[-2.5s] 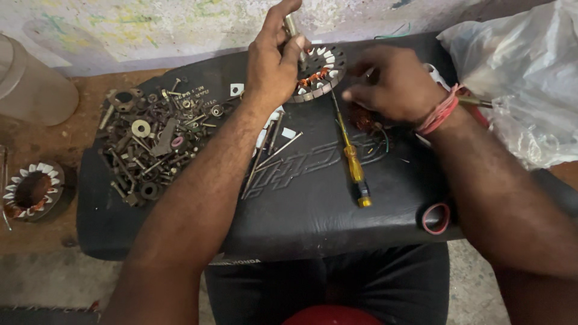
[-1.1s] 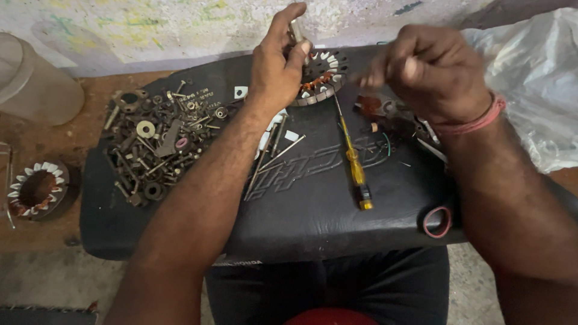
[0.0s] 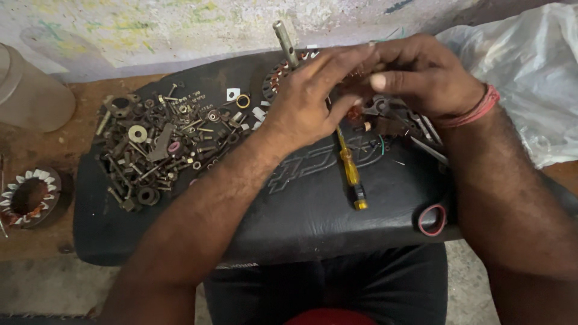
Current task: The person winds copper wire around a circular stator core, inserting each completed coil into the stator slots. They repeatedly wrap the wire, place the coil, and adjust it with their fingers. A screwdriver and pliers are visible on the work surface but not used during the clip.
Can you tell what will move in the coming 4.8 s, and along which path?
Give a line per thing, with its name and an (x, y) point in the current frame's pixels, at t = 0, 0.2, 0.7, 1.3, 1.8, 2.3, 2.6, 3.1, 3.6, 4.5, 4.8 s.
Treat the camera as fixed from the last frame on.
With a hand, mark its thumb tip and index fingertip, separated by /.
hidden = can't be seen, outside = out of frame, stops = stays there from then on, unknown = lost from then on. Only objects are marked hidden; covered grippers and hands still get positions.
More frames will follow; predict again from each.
tangled bundle of copper wire: (359, 81) (352, 76) (340, 71) (357, 59) (346, 58) (336, 61) (335, 80) (350, 58) (333, 53) (363, 49) (370, 46)
left hand: (362, 101)/(372, 49) (354, 87)/(354, 61) (338, 67)/(333, 62) (357, 91)/(353, 49) (341, 65)/(338, 63) (342, 62)/(332, 71) (342, 60)/(332, 66) (334, 68)/(343, 43) (338, 64)/(333, 50) (342, 70)/(346, 30) (368, 98)/(361, 33)
right hand: (375, 83)/(352, 75) (374, 80)/(357, 77) (367, 98)/(362, 35) (365, 48)/(368, 43) (367, 74)/(354, 44) (336, 138)/(334, 97) (344, 113)/(345, 103) (359, 69)/(368, 69) (363, 65)/(379, 2) (351, 60)/(363, 56) (357, 53)/(346, 25)

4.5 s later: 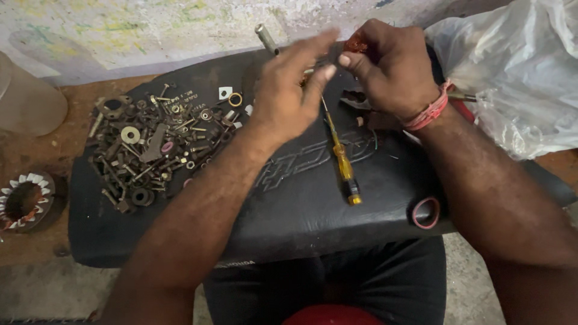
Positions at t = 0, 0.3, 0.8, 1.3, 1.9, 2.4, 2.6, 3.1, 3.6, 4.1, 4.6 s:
tangled bundle of copper wire: (356, 46) (362, 42) (365, 39) (345, 66) (347, 59) (354, 65) (349, 71) (323, 56) (330, 61) (350, 45) (350, 46)
left hand: (334, 67)/(338, 27) (362, 95)/(352, 30) (350, 85)/(333, 23) (351, 82)/(345, 38) (336, 76)/(342, 50) (362, 96)/(348, 31) (356, 87)/(342, 29) (329, 62)/(330, 39) (339, 69)/(311, 8) (353, 78)/(340, 21) (350, 104)/(333, 28)
right hand: (344, 57)/(356, 53) (349, 50)/(338, 22) (356, 49)/(345, 47) (352, 47)/(326, 64) (344, 74)/(338, 54) (353, 48)/(351, 56) (350, 52)/(340, 59) (334, 110)/(343, 20) (338, 75)/(335, 40) (347, 57)/(353, 39) (343, 66)/(337, 47)

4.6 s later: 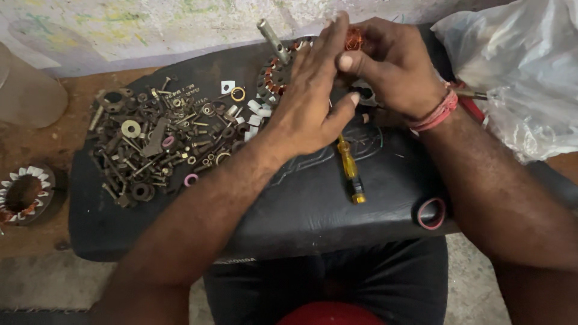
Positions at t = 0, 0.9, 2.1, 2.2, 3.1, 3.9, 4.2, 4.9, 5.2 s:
round stator core with metal shaft: (287, 70) (287, 70) (287, 70) (287, 70) (302, 71) (301, 66) (299, 63) (297, 61) (293, 62)
tangled bundle of copper wire: (353, 39) (345, 48) (327, 44) (326, 46) (371, 56) (369, 74) (367, 68) (362, 55) (360, 59)
left hand: (352, 99)/(336, 20) (340, 60)/(340, 40) (333, 48)/(327, 41) (331, 48)/(326, 44) (284, 38)/outside (288, 38)/outside stops
right hand: (345, 60)/(340, 40) (356, 48)/(335, 51) (335, 92)/(332, 22) (328, 84)/(324, 22) (359, 49)/(364, 53) (361, 92)/(363, 82) (380, 75)/(366, 77) (351, 60)/(344, 64) (332, 105)/(332, 110)

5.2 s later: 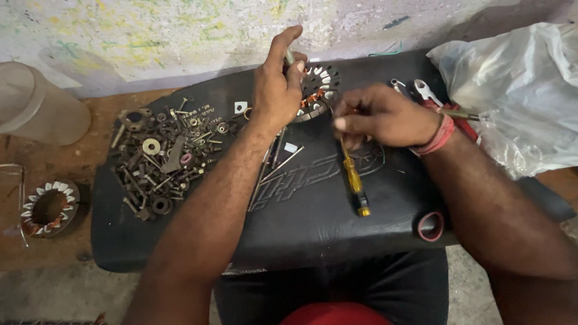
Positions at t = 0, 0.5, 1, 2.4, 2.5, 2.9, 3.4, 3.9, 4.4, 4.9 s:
tangled bundle of copper wire: (364, 85) (361, 91) (358, 98) (360, 106) (360, 99) (359, 104) (357, 109) (364, 88) (357, 80) (350, 70)
left hand: (299, 65)/(299, 29) (301, 66)/(301, 29) (302, 63)/(301, 27) (301, 64)/(300, 29) (300, 63)/(300, 28) (303, 63)/(301, 28) (300, 64)/(299, 30) (300, 64)/(299, 28) (301, 63)/(299, 27) (296, 58)/(278, 14)
right hand: (338, 126)/(338, 129) (352, 97)/(355, 93) (337, 106)/(342, 107) (341, 122)/(348, 122) (338, 114)/(344, 117) (353, 102)/(351, 93) (336, 123)/(340, 121) (349, 108)/(359, 92) (345, 97)/(353, 91) (326, 80)/(322, 80)

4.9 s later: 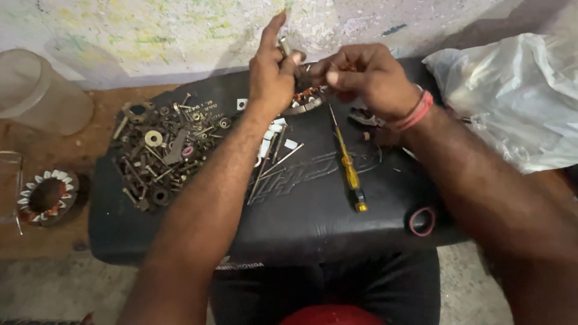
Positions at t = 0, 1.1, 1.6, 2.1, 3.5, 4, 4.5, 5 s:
tangled bundle of copper wire: (349, 69) (351, 102) (362, 134) (346, 134) (336, 109) (336, 112) (336, 115) (334, 134)
left hand: (297, 57)/(281, 14) (297, 59)/(287, 21) stops
right hand: (326, 77)/(322, 77) (333, 113)/(330, 114) (348, 103)/(351, 104) (341, 112)/(337, 117) (344, 88)/(339, 93) (356, 126)/(367, 112) (338, 105)/(334, 111) (342, 116)/(348, 113)

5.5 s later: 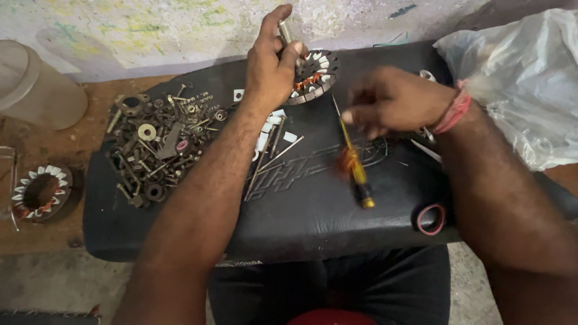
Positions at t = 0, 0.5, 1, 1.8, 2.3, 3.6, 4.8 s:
round stator core with metal shaft: (304, 76) (306, 77) (303, 77) (293, 72) stops
tangled bundle of copper wire: (348, 160) (356, 113) (333, 90) (341, 84) (347, 79) (342, 60) (335, 68)
left hand: (298, 44)/(287, 6) (300, 47)/(290, 8) (297, 45)/(286, 7) (371, 99)/(347, 21) (360, 90)/(354, 24) (342, 66)/(336, 61) (338, 69)/(332, 65)
right hand: (351, 118)/(359, 121) (354, 63)/(357, 68) (347, 84)/(358, 82) (377, 38)/(363, 40) (364, 78)/(350, 52) (357, 60)/(359, 59) (361, 73)/(353, 60)

